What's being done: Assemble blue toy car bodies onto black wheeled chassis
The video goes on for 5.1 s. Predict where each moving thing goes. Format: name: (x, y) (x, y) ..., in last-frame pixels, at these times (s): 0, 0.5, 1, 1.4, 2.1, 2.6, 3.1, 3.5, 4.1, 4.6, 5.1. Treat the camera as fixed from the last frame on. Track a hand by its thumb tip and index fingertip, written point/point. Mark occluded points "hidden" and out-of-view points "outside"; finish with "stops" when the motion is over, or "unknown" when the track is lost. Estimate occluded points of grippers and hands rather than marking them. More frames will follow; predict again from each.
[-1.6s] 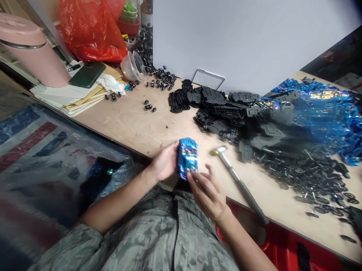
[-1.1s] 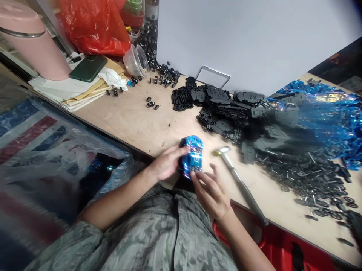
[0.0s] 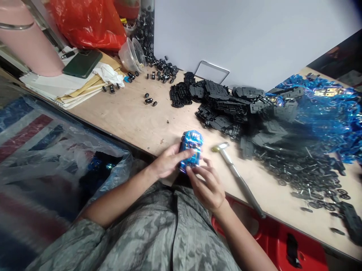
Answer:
shiny blue toy car body: (191, 151) (196, 150) (198, 152) (200, 151) (196, 160) (197, 159) (197, 158) (197, 159) (206, 156) (200, 152) (200, 149)
black toy car chassis: (183, 151) (187, 151) (190, 153) (198, 148) (197, 156) (198, 155) (198, 155) (198, 155) (207, 151) (202, 146) (197, 155)
left hand: (197, 150)/(199, 147) (185, 139)/(201, 148) (190, 141)/(202, 152) (205, 161)/(205, 157) (196, 162)/(197, 156) (197, 161)/(194, 155) (196, 160)/(194, 156) (196, 159)/(191, 155) (199, 155)/(192, 133) (199, 144)/(197, 141) (196, 157)/(192, 145)
right hand: (193, 177)/(186, 170) (195, 173)/(192, 168) (194, 177)/(192, 172) (191, 179)/(192, 173) (201, 168)/(200, 158) (200, 167)/(200, 157) (201, 166)/(198, 156) (201, 165)/(198, 156) (211, 164)/(215, 153) (205, 169)/(203, 159) (201, 172)/(197, 165)

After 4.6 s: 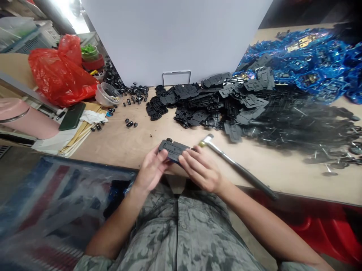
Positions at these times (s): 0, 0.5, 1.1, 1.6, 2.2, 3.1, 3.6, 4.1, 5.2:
shiny blue toy car body: (174, 157) (181, 152) (184, 161) (186, 159) (186, 159) (174, 151) (173, 154) (172, 154) (164, 156)
black toy car chassis: (174, 151) (180, 158) (182, 166) (185, 164) (186, 163) (182, 149) (181, 149) (178, 148) (182, 151)
left hand: (167, 151)/(172, 146) (178, 161)/(174, 151) (182, 168)/(184, 160) (183, 168)/(188, 157) (182, 170)/(187, 156) (176, 140)/(188, 142) (176, 142)/(185, 140) (173, 144)/(180, 142) (157, 150)/(169, 144)
right hand: (187, 170)/(176, 162) (189, 173)/(181, 168) (189, 166)/(185, 158) (193, 166)/(191, 154) (193, 164)/(191, 152) (188, 162)/(187, 143) (192, 172)/(183, 161) (192, 172)/(182, 162) (196, 160)/(190, 151)

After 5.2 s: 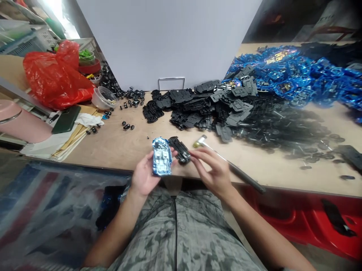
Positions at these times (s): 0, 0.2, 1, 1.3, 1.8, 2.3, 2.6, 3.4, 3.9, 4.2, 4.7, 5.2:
shiny blue toy car body: (162, 157) (167, 162) (143, 141) (143, 141) (143, 141) (143, 141) (143, 141) (143, 141) (156, 140) (175, 155) (178, 162) (178, 158)
black toy car chassis: (180, 150) (179, 148) (176, 154) (171, 159) (171, 166) (171, 170) (171, 171) (132, 182) (124, 176) (155, 167) (168, 166) (168, 161)
metal axle with black wheels: hidden hidden (197, 144) (191, 150) (176, 155) (173, 158) (173, 158) (133, 167) (121, 164) (154, 154) hidden hidden
left hand: (155, 151)/(166, 144) (163, 152)/(174, 151) (184, 156)/(170, 143) (176, 155)/(173, 142) (183, 158)/(181, 156) (181, 164)/(180, 159) (181, 165)/(180, 159) (133, 165)/(139, 167) (112, 163)/(128, 160) (146, 152)/(161, 149) (163, 148)/(183, 147) (161, 147)/(183, 146)
right hand: (192, 158)/(187, 150) (178, 150)/(173, 145) (197, 151)/(194, 151) (195, 159)/(193, 156) (189, 166)/(181, 158) (189, 166)/(177, 161) (189, 167)/(176, 161) (151, 149)/(146, 143) (153, 153)/(150, 154) (183, 177)/(173, 177) (185, 188)/(176, 190) (183, 181)/(172, 178)

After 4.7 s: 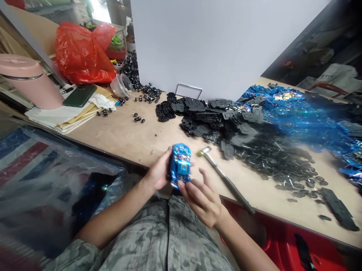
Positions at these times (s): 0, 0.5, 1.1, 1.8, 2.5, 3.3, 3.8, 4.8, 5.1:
shiny blue toy car body: (181, 164) (182, 161) (181, 159) (199, 156) (180, 160) stops
left hand: (171, 147)/(189, 152) (169, 146)/(191, 151) (169, 146)/(188, 149) (169, 147)/(183, 146) (169, 146)/(183, 145) (169, 147)/(187, 149) (181, 152)/(186, 156) (173, 149)/(189, 150) (172, 148)/(190, 153)
right hand: (186, 191)/(178, 190) (186, 183)/(178, 177) (184, 183)/(175, 177) (204, 177)/(198, 174) (184, 184)/(175, 178) (186, 185)/(174, 176) (186, 185)/(174, 179) (188, 181)/(181, 177) (184, 185)/(174, 180)

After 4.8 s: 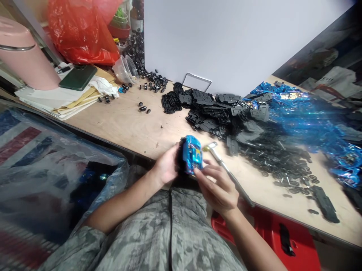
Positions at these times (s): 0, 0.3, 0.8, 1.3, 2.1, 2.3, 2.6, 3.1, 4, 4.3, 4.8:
shiny blue toy car body: (193, 155) (188, 156) (187, 157) (189, 163) (197, 157) (199, 158) (196, 157) (194, 157) (195, 154) (194, 152) (186, 156)
black toy car chassis: (182, 157) (179, 157) (179, 156) (180, 161) (187, 157) (188, 157) (187, 158) (185, 158) (188, 155) stops
left hand: (181, 142)/(197, 145) (180, 142)/(199, 148) (197, 155)/(197, 154) (197, 162)/(199, 160) (186, 147)/(202, 148) (186, 146)/(202, 148) (186, 146)/(202, 149) (184, 142)/(204, 148) (189, 143)/(199, 149) (201, 153)/(202, 151) (190, 161)/(190, 153)
right hand: (198, 175)/(195, 172) (193, 180)/(187, 174) (191, 183)/(184, 175) (206, 167)/(208, 155) (201, 176)/(193, 167) (205, 177)/(198, 167) (201, 177)/(192, 167) (201, 176)/(191, 167) (197, 174)/(195, 163) (191, 177)/(193, 166) (193, 160)/(191, 153)

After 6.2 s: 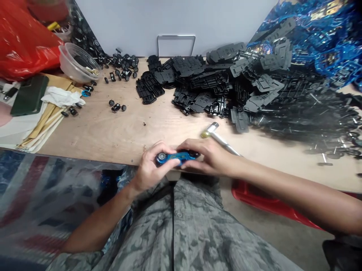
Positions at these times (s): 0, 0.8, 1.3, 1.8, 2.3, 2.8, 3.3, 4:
shiny blue toy car body: (177, 157) (181, 148) (184, 157) (188, 156) (187, 157) (189, 158) (190, 159) (184, 160)
black toy car chassis: (177, 153) (180, 155) (184, 163) (187, 161) (186, 163) (189, 164) (190, 165) (184, 165)
left hand: (179, 159)/(175, 157) (180, 157)/(177, 145) (185, 163)/(187, 155) (186, 164)/(190, 156) (187, 165)/(190, 159) (189, 166)/(192, 159) (188, 167)/(194, 159) (191, 167)/(191, 159)
right hand: (183, 167)/(176, 153) (193, 167)/(189, 154) (196, 164)/(190, 153) (195, 163)/(192, 150) (204, 166)/(195, 161) (200, 166)/(196, 153) (208, 172)/(197, 165) (195, 162)/(199, 163)

